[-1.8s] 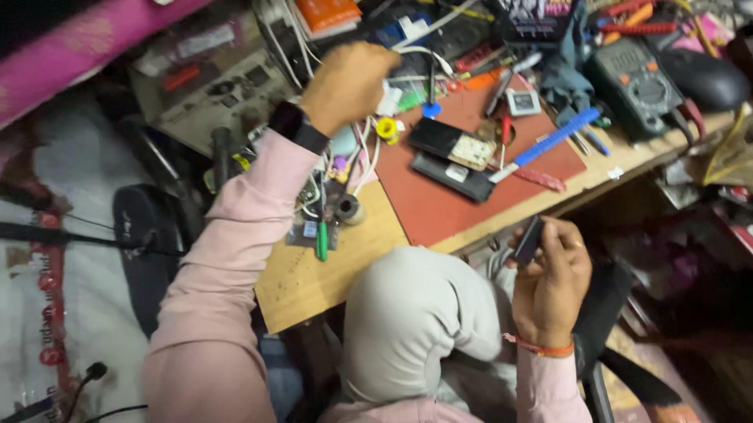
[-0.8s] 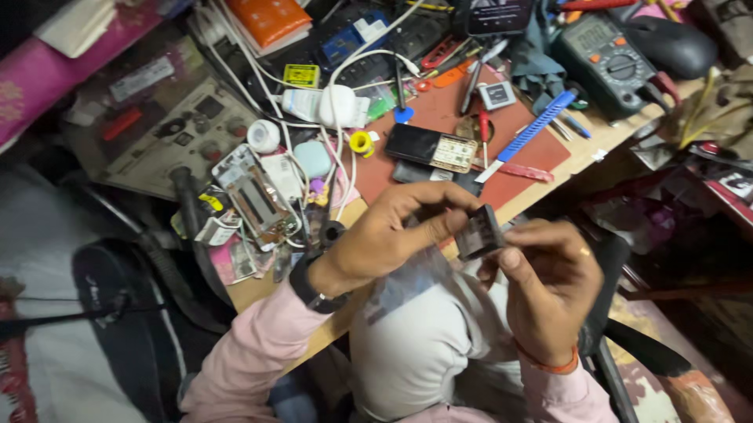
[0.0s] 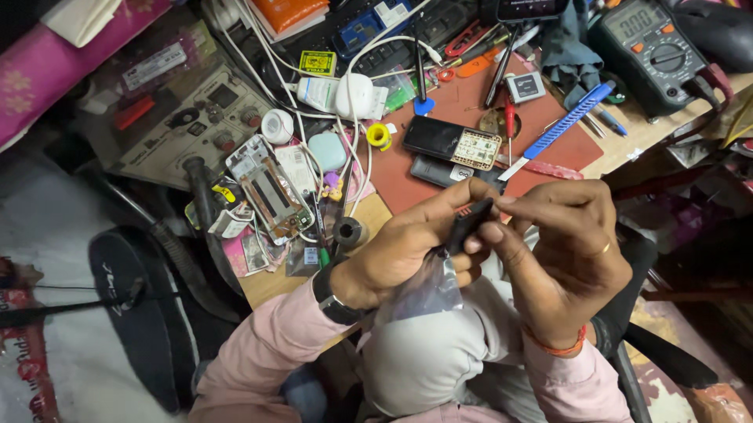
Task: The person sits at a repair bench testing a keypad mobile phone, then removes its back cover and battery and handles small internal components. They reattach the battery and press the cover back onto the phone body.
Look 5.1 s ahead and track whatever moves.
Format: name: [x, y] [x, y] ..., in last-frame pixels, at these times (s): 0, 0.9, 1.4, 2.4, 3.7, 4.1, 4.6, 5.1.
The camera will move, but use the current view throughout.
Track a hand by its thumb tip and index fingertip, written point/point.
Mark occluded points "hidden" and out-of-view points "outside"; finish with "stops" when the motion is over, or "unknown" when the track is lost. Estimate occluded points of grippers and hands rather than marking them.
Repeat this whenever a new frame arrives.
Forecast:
black phone battery: [469, 224] [470, 236] [467, 238] [464, 235] [465, 255] [462, 257] stops
small clear plastic pouch: [424, 291] [423, 311] [424, 320] [411, 304] [400, 317] [399, 316] stops
left hand: [470, 231]/[497, 207] [470, 216]/[489, 221] [465, 220]/[483, 221] [452, 209]/[471, 210] [471, 232]/[492, 224] [465, 234]/[486, 225] [460, 242]/[489, 224] [456, 240]/[483, 225]
right hand: [492, 223]/[515, 201] [506, 220]/[523, 216] [497, 216]/[501, 221] [518, 246]/[505, 225] [495, 262]/[492, 256] [487, 265]/[484, 245] [490, 270]/[482, 246] [501, 271]/[479, 237]

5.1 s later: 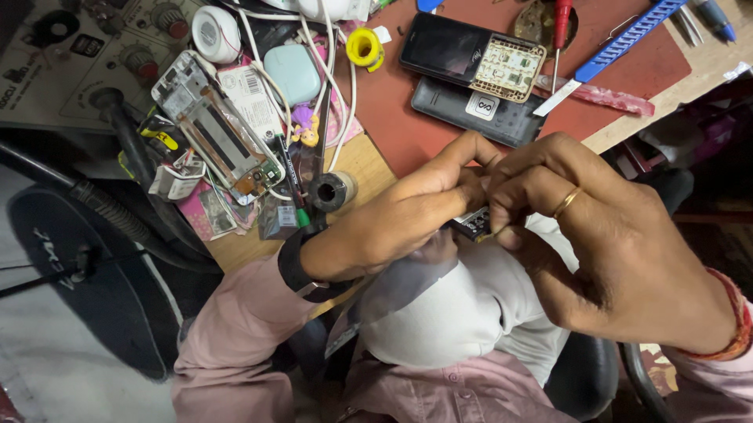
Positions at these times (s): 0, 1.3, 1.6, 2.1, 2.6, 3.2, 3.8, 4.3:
black phone battery: [473, 222] [460, 221] [468, 223] [470, 221] [459, 214] [463, 212] stops
small clear plastic pouch: [398, 283] [397, 265] [383, 268] [381, 270] [373, 273] [377, 270] stops
left hand: [470, 198]/[505, 178] [454, 207]/[495, 212] [463, 216]/[487, 198] [463, 226]/[496, 201] [475, 241]/[502, 197] [472, 234]/[498, 195] [463, 224]/[504, 193] [462, 225]/[499, 197]
right hand: [525, 241]/[502, 203] [511, 241]/[498, 210] [514, 245]/[496, 213] [519, 247]/[492, 209] [510, 246]/[491, 210] [506, 248]/[493, 213] [506, 246]/[493, 218] [501, 246]/[491, 212]

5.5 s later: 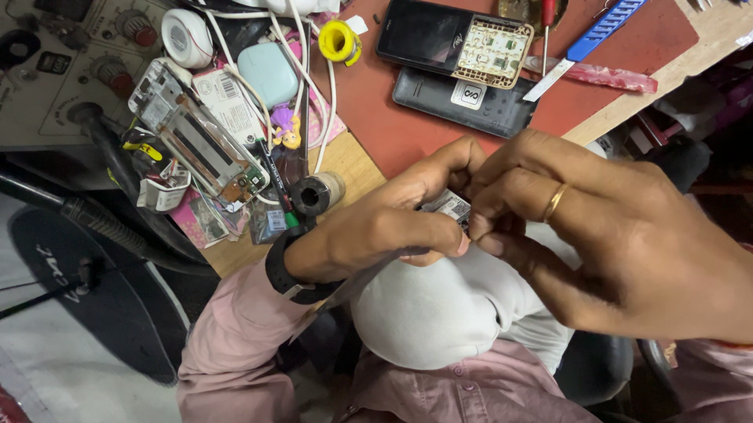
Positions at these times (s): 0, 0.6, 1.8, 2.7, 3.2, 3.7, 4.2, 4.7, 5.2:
black phone battery: [451, 210] [460, 210] [458, 205] [399, 271] [465, 132] [646, 92] [557, 106] [569, 111] [551, 149]
small clear plastic pouch: [365, 277] [371, 267] [343, 265] [357, 173] [452, 77] [461, 110] [473, 126] [497, 138] [503, 165]
left hand: [459, 239]/[495, 194] [451, 228]/[480, 196] [454, 148]/[484, 169] [262, 36]/[271, 61] [418, 102]/[387, 29] [459, 128]/[407, 94] [477, 154]/[424, 105] [487, 166]/[442, 114] [469, 169]/[450, 144]
right hand: [499, 246]/[486, 216] [473, 243]/[492, 215] [492, 212]/[495, 187] [412, 285]/[406, 260] [480, 141]/[494, 114] [713, 108]/[723, 105] [620, 99]/[646, 86] [618, 109]/[660, 88] [572, 159]/[611, 126]

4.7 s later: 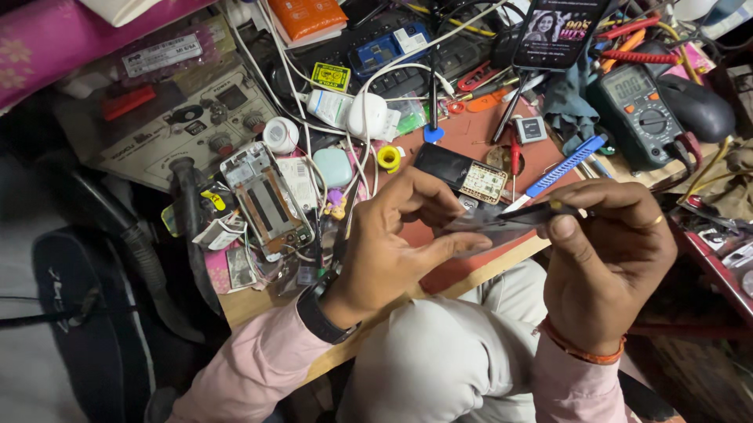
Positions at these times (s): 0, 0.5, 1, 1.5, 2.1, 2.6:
black phone battery: [532, 214] [524, 232] [525, 235] hidden hidden hidden
small clear plastic pouch: [488, 226] [494, 241] [510, 238] [514, 316] [535, 383] [520, 313]
left hand: [481, 244]/[453, 206] [470, 243]/[459, 224] [471, 247]/[457, 227] [488, 304]/[489, 298] [536, 393]/[541, 382] outside
right hand: [559, 214]/[579, 207] [538, 238]/[557, 222] [546, 237]/[587, 229] [546, 322]/[581, 306] [499, 373]/[511, 352] [481, 233]/[497, 217]

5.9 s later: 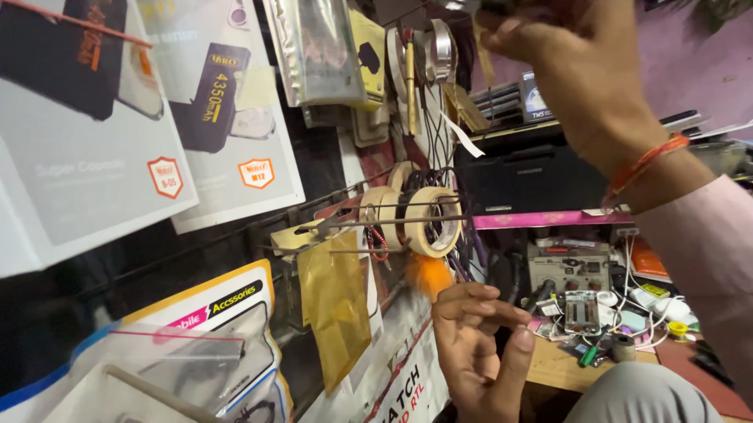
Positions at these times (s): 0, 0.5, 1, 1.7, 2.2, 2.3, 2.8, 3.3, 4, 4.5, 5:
left hand: [527, 331]/[487, 305] [523, 330]/[485, 303] [533, 336]/[493, 305] [532, 340]/[493, 309] [543, 347]/[508, 311] [559, 351]/[530, 314] outside outside outside outside outside

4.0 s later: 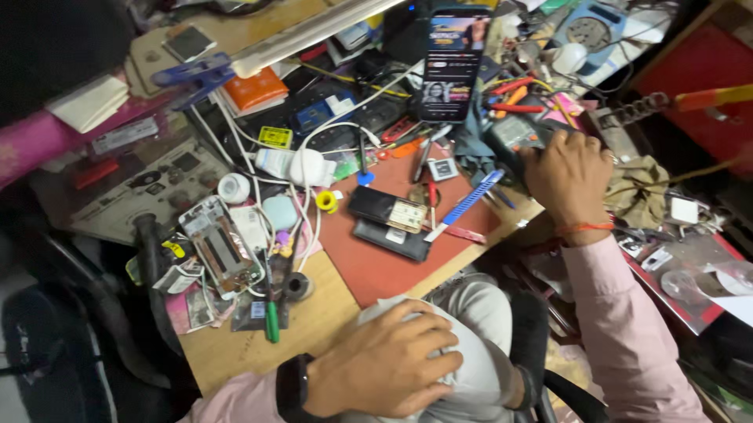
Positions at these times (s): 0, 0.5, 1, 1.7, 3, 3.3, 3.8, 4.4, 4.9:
keypad phone body: [388, 209] [388, 209] [388, 209] [391, 207] [383, 286] [383, 288] [380, 275] [365, 270] [384, 278]
dark phone back cover: [391, 240] [391, 240] [391, 240] [391, 240] [391, 240] [388, 224] [450, 259] [390, 245] [390, 245]
left hand: [447, 395]/[452, 365] [453, 401]/[460, 367] [441, 400]/[451, 369] [359, 228]/[353, 219] [374, 251]/[424, 245] [367, 244]/[430, 241] [358, 239]/[407, 233] [339, 240]/[384, 226] [364, 242]/[407, 242]
right hand: [521, 149]/[557, 144] [550, 154]/[574, 146] [543, 161]/[549, 149] [412, 233]/[411, 190] [437, 237]/[431, 212] [429, 270]/[426, 238] [464, 287]/[455, 287] [461, 231]/[466, 226] [469, 177]/[475, 170]

